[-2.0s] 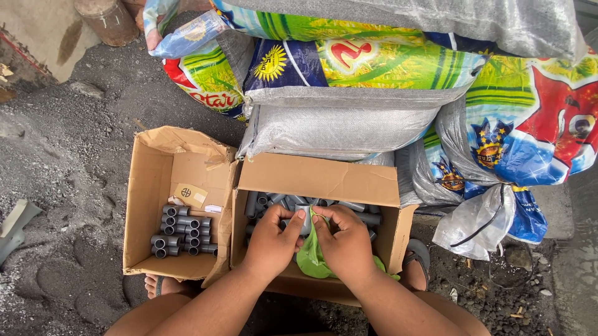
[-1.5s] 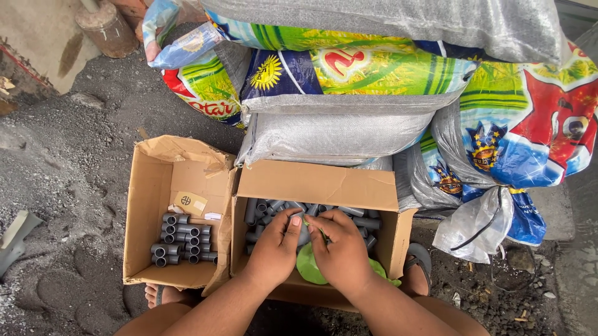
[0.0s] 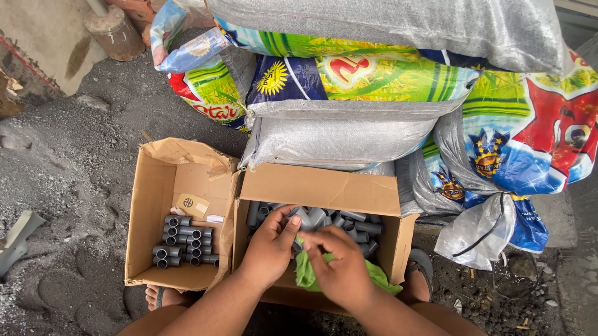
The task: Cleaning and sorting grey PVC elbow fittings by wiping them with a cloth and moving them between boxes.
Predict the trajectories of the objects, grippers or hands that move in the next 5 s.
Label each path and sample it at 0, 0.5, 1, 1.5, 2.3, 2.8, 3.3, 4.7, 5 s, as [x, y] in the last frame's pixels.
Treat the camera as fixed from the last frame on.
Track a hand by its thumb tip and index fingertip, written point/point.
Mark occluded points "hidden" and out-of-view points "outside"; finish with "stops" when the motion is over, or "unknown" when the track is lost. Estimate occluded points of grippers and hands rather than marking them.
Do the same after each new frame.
green cloth: [372, 275] [308, 268] [309, 268] [311, 267] [371, 272] stops
grey PVC fitting: [307, 221] [302, 231] [302, 231] [304, 233] [298, 241] [295, 244] [298, 236] [295, 246] [292, 247]
left hand: [297, 218]/[300, 211] [296, 220]/[302, 213] [294, 220]/[302, 214] [298, 224]/[303, 213] [292, 215]/[308, 227] [288, 213]/[301, 239] [285, 213]/[306, 230] [290, 217]/[291, 244] [286, 214]/[297, 229]
right hand: [304, 247]/[299, 233] [313, 238]/[306, 227] [317, 230]/[314, 221] [320, 227]/[317, 222] [302, 244]/[298, 236] [302, 241]/[297, 228] [295, 253]/[286, 242] [301, 240]/[299, 231] [300, 247]/[297, 245]

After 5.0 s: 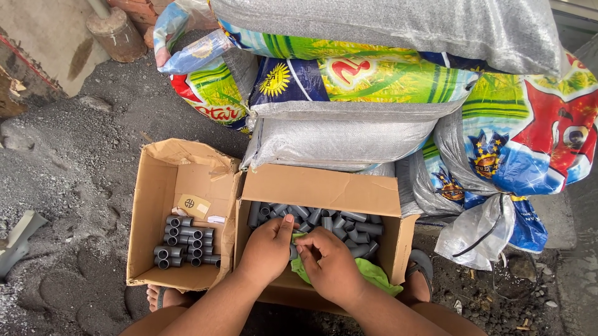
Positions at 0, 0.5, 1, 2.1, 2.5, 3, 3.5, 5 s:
green cloth: [370, 274] [309, 268] [313, 267] [311, 264] [313, 263] [311, 265] [377, 275] [312, 264]
grey PVC fitting: [293, 248] [299, 242] [302, 230] [300, 229] [300, 230] [299, 239] [301, 229] [298, 224]
left hand: [287, 215]/[298, 230] [309, 228]/[304, 223] [308, 235]/[305, 215] [295, 221]/[292, 212] [289, 217]/[300, 211] [303, 217]/[304, 238] [299, 222]/[309, 227] [302, 232]/[296, 216]
right hand: [301, 247]/[298, 246] [308, 239]/[310, 245] [317, 233]/[314, 225] [313, 235]/[309, 229] [317, 229]/[314, 224] [309, 235]/[306, 228] [315, 233]/[313, 228] [317, 226]/[312, 219]

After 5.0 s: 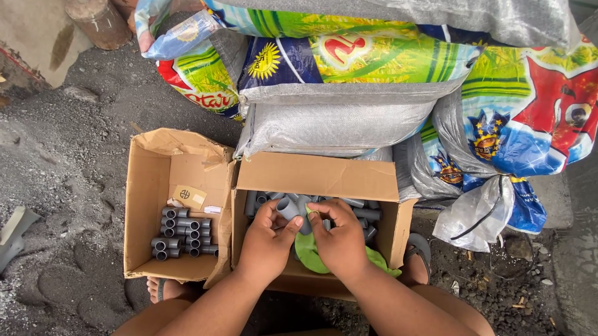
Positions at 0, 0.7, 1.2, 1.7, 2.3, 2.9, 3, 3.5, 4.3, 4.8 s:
green cloth: [309, 252] [304, 255] [313, 252] [371, 263] [361, 267] [367, 264] [370, 263] [315, 261] [356, 262] [364, 263]
grey PVC fitting: [294, 212] [286, 217] [306, 210] [297, 212] [282, 225] [293, 221] [294, 218] [303, 224] [268, 225] [282, 232]
left hand: [298, 220]/[292, 204] [295, 228]/[282, 217] [307, 217]/[296, 237] [296, 224]/[300, 236] [281, 235]/[288, 233] [294, 231]/[300, 214] [296, 229]/[297, 210] [304, 236]/[301, 213] [271, 230]/[267, 216] [284, 236]/[285, 224]
right hand: [313, 214]/[309, 207] [305, 221]/[304, 211] [315, 221]/[311, 215] [306, 228]/[303, 221] [298, 227]/[296, 221] [305, 222]/[305, 216] [307, 224]/[304, 213] [319, 221]/[315, 211] [285, 225]/[282, 221] [294, 221]/[291, 214]

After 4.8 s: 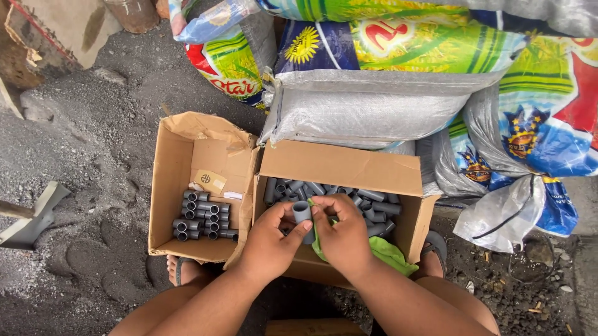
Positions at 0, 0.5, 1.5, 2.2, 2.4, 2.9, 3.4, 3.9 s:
green cloth: [386, 254] [394, 256] [373, 251] [389, 254] [396, 254] [346, 236] [328, 242] [315, 240]
grey PVC fitting: [304, 218] [311, 213] [283, 215] [300, 211] [313, 214] [308, 207] [203, 207] [183, 221]
left hand: [307, 222]/[307, 210] [313, 218]/[312, 205] [285, 217]/[284, 202] [303, 216]/[301, 199] [316, 219]/[317, 204] [300, 216]/[295, 195] [209, 217]/[203, 202] [185, 233]/[181, 217]
right hand: [317, 209]/[313, 202] [327, 213]/[324, 200] [300, 211]/[302, 197] [314, 218]/[313, 203] [326, 210]/[326, 201] [357, 197]/[363, 184] [335, 203]/[342, 192] [315, 207]/[319, 197]

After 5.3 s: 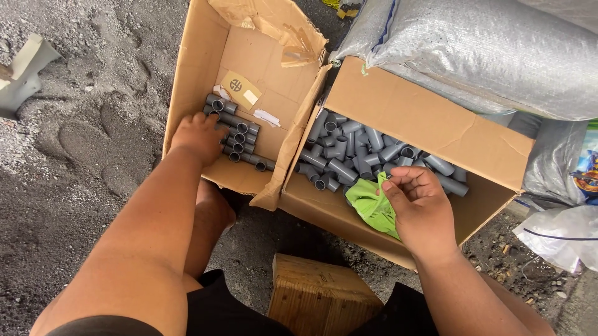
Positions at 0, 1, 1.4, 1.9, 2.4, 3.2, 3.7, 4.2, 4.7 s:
green cloth: [372, 204] [378, 207] [443, 232] [524, 251] [474, 227] [472, 240] [512, 313] [486, 276] [488, 258]
grey PVC fitting: hidden hidden hidden hidden hidden [400, 198] [378, 231] [375, 189] [394, 154]
left hand: [220, 145]/[222, 133] [234, 129]/[231, 129] [339, 151]/[338, 147] [389, 191]/[389, 169] [394, 180]/[403, 164] [412, 211]/[400, 184] [391, 250]/[392, 194] [381, 202]/[389, 169] [385, 171]/[392, 136]
right hand: [386, 187]/[392, 175] [400, 179]/[407, 168] [502, 176]/[530, 163] outside [496, 233]/[485, 215] [459, 227]/[451, 229] [407, 237]/[405, 233] [394, 206]/[396, 189] [391, 183]/[396, 167]

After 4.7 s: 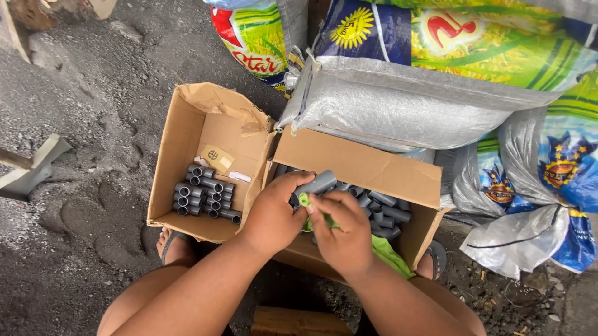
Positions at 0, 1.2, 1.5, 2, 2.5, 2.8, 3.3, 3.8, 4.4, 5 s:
green cloth: [385, 253] [399, 253] [404, 255] [395, 256] [388, 251] [378, 253] [385, 253] stops
grey PVC fitting: [314, 187] [320, 207] [316, 200] [305, 220] [301, 218] [302, 203] [300, 214] [301, 213] [308, 199] [299, 203]
left hand: [310, 200]/[310, 174] [319, 216]/[325, 189] [321, 214]/[312, 176] [309, 196]/[316, 192] [297, 196]/[307, 191] [301, 190]/[298, 200] [295, 184]/[301, 198] [297, 187]/[302, 200] [304, 190]/[309, 184] [304, 194]/[306, 190]
right hand: [311, 207]/[308, 194] [341, 211]/[336, 196] [341, 209]/[336, 195] [323, 223]/[314, 208] [315, 212]/[308, 198] [302, 232]/[294, 214] [316, 214]/[312, 193] [306, 229]/[301, 211] [303, 223]/[301, 212] [309, 221]/[311, 199]

